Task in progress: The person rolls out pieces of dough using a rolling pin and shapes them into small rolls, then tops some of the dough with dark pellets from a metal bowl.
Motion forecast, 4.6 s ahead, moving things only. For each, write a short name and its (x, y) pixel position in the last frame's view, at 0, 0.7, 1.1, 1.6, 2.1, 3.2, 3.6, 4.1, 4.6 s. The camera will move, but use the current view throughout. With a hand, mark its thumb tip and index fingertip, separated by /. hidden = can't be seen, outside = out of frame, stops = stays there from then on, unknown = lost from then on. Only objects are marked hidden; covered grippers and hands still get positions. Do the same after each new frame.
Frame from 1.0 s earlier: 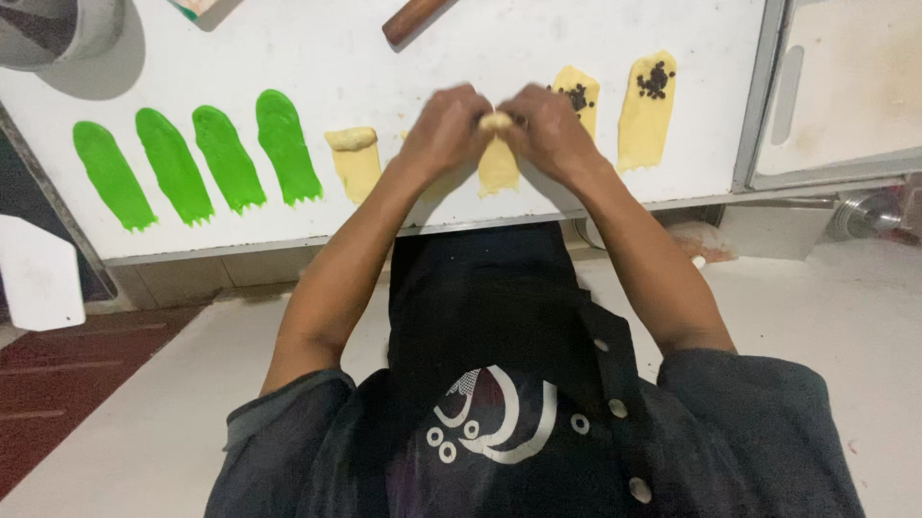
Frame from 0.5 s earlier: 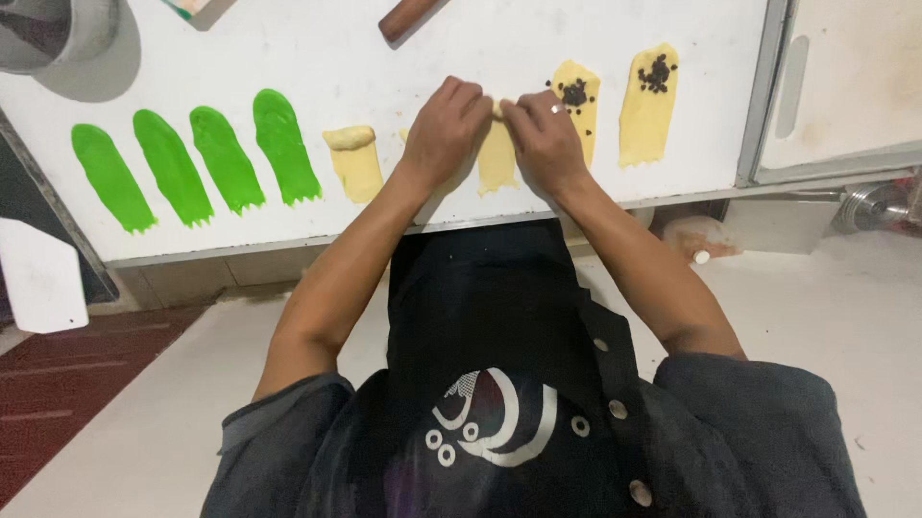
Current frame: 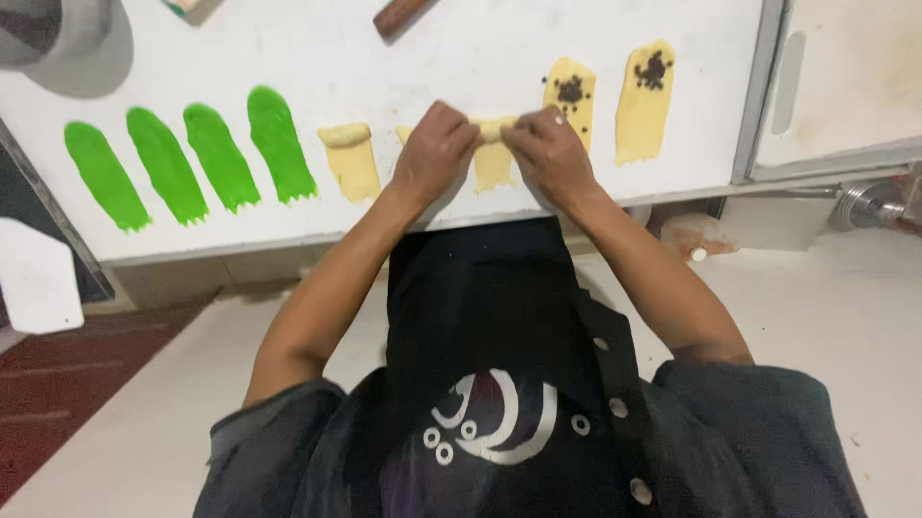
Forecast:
yellow dough strip: (494, 154) (695, 155) stops
yellow dough strip with dark pellets: (571, 101) (571, 101) (571, 101) (571, 101) (571, 101) (571, 101) (576, 121) (584, 131) (588, 123)
left hand: (482, 128)/(470, 136) (547, 77)/(551, 82) (562, 75)/(563, 82) (557, 79)/(556, 75) (561, 84)/(562, 84) (554, 77)/(560, 74) (562, 80)/(570, 83) (582, 105)/(576, 105) (581, 127)/(580, 114)
right hand: (507, 136)/(508, 130) (595, 71)/(587, 43) (597, 131)/(607, 131) (605, 93)/(605, 82) (627, 81)/(630, 95) (596, 93)/(592, 89) (592, 88)/(589, 64) (590, 104)/(595, 91) (591, 126)/(582, 113)

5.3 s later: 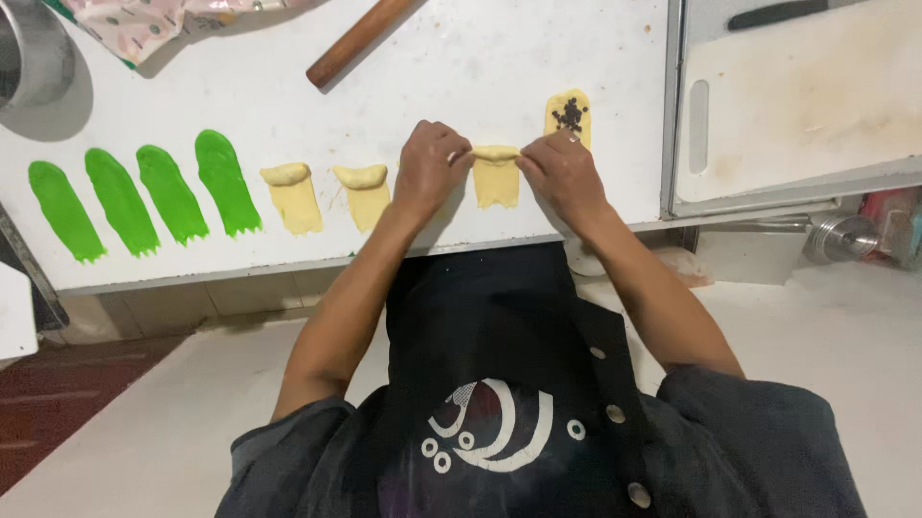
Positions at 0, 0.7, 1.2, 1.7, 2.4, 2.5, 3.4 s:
yellow dough strip with dark pellets: (496, 174) (498, 178) (498, 164) (483, 200) stops
yellow dough strip with dark pellets: (569, 122) (569, 122) (569, 122) (569, 122) (561, 166) (554, 164) (567, 174)
left hand: (470, 155)/(467, 148) (482, 166)/(479, 162) (489, 129)/(486, 115) (491, 220)/(486, 170) (552, 129)/(552, 105) (564, 125)/(559, 108) (563, 151)/(561, 153)
right hand: (516, 157)/(521, 154) (501, 173)/(506, 156) (497, 128)/(502, 114) (500, 215)/(504, 172) (573, 117)/(574, 82) (571, 123)/(566, 90) (576, 145)/(578, 139)

